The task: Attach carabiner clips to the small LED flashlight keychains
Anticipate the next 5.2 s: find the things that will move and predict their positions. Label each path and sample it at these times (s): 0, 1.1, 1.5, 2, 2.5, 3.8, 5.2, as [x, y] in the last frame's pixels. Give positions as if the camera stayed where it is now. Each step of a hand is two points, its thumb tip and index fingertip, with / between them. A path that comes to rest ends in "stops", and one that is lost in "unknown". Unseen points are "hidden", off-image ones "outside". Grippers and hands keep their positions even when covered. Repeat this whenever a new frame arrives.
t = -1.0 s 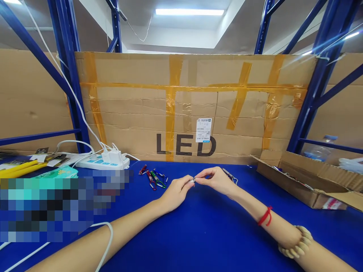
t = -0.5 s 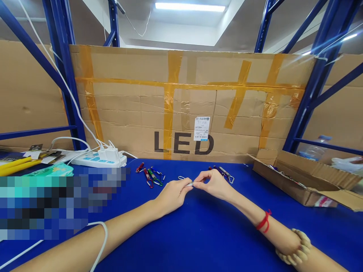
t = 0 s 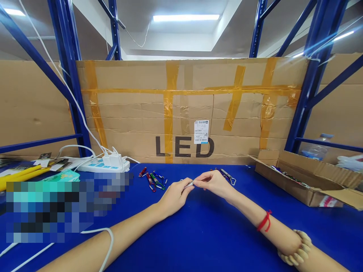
right hand: [193, 183]/[193, 184] [190, 189]/[198, 195] [189, 188]/[197, 195] [190, 184]/[199, 192] [188, 182]/[197, 189] stops

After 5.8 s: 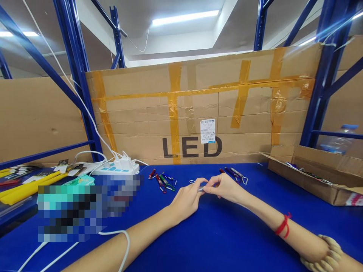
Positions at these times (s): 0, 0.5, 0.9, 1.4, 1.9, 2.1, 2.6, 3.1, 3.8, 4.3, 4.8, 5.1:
left hand: [202, 191]/[207, 183] [201, 190]/[203, 189] [202, 188]/[204, 188] [200, 188]/[202, 189] [202, 189]/[203, 191] [201, 188]/[204, 190] [202, 189]/[204, 191] [201, 189]/[204, 190] [202, 186]/[203, 189] [201, 191]/[203, 194] [204, 197]/[204, 198] [204, 197]/[203, 199]
right hand: [202, 188]/[205, 193] [203, 187]/[210, 192] [201, 187]/[205, 187] [202, 185]/[203, 184] [202, 186]/[205, 186] [201, 185]/[204, 185] [201, 186]/[204, 185] [201, 185]/[204, 185] [202, 184]/[204, 183] [204, 188]/[207, 188] [204, 193]/[207, 194] [204, 191]/[208, 194]

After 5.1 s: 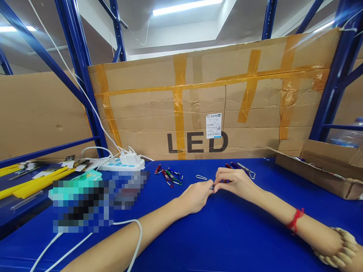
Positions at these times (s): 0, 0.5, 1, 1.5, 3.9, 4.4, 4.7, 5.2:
small dark and silver carabiner clip: [212, 187] [210, 184] [208, 184] [209, 182] [200, 178] [202, 178] [203, 179] [201, 177]
left hand: [212, 191]/[212, 193] [213, 187]/[210, 191] [212, 186]/[210, 190] [213, 183]/[213, 188] [207, 175]/[204, 183] [207, 179]/[205, 184] [208, 179]/[206, 184] [205, 176]/[204, 181]
right hand: [213, 185]/[217, 188] [210, 181]/[215, 185] [210, 180]/[215, 181] [211, 179]/[216, 181] unknown

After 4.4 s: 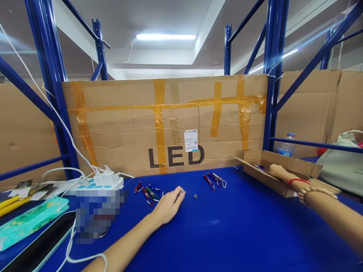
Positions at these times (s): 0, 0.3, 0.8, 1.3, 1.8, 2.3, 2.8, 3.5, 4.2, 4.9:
small dark and silver carabiner clip: [180, 193] [181, 194] [179, 192] [173, 191] [177, 193] [175, 194] [174, 191] [176, 193] [178, 189] [184, 198]
small metal keychain piece: hidden hidden [253, 143] [180, 178] [182, 181] [183, 179] [182, 180] [182, 179] [183, 184] [187, 198]
left hand: [184, 194]/[183, 199] [185, 194]/[184, 199] [183, 191]/[182, 196] [178, 188]/[177, 190] [181, 192]/[181, 194] [179, 187]/[182, 195] [179, 184]/[181, 193] [182, 189]/[182, 195] [181, 188]/[183, 190] [184, 200]/[187, 202]

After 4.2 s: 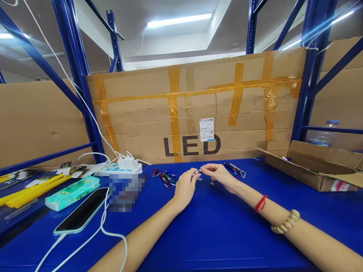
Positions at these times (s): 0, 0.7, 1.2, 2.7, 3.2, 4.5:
small dark and silver carabiner clip: [195, 174] [201, 183] [200, 181] [197, 179] [196, 180] [197, 183]
small metal keychain piece: [200, 170] [204, 183] [203, 179] [201, 178] [200, 180] [201, 181]
left hand: [198, 174]/[200, 175] [201, 185]/[203, 187] [199, 183]/[200, 183] [200, 181]/[199, 184] [201, 181]/[201, 184] [199, 186]/[202, 181]
right hand: [200, 169]/[198, 170] [204, 183]/[206, 185] [201, 182]/[206, 187] [200, 179]/[201, 177] [200, 179]/[201, 177] [199, 186]/[204, 188]

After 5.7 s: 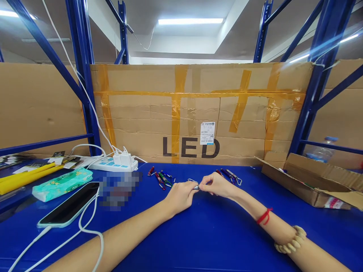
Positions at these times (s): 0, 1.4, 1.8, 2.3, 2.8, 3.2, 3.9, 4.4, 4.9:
small dark and silver carabiner clip: [196, 187] [190, 182] [188, 182] [190, 182] [189, 180] [188, 182] hidden hidden hidden
left hand: [195, 189]/[198, 191] [196, 181]/[198, 184] [195, 179]/[195, 184] [197, 178]/[198, 184] [196, 178]/[198, 180] [195, 181]/[193, 184] [186, 199]/[186, 197] [183, 203]/[183, 200] [191, 214]/[188, 210]
right hand: [197, 187]/[202, 191] [208, 183]/[208, 183] [206, 179]/[206, 179] [258, 155]/[259, 156] [279, 167]/[276, 164] [205, 189]/[202, 186] [206, 201]/[205, 199] [212, 202]/[213, 201] [214, 202]/[214, 201]

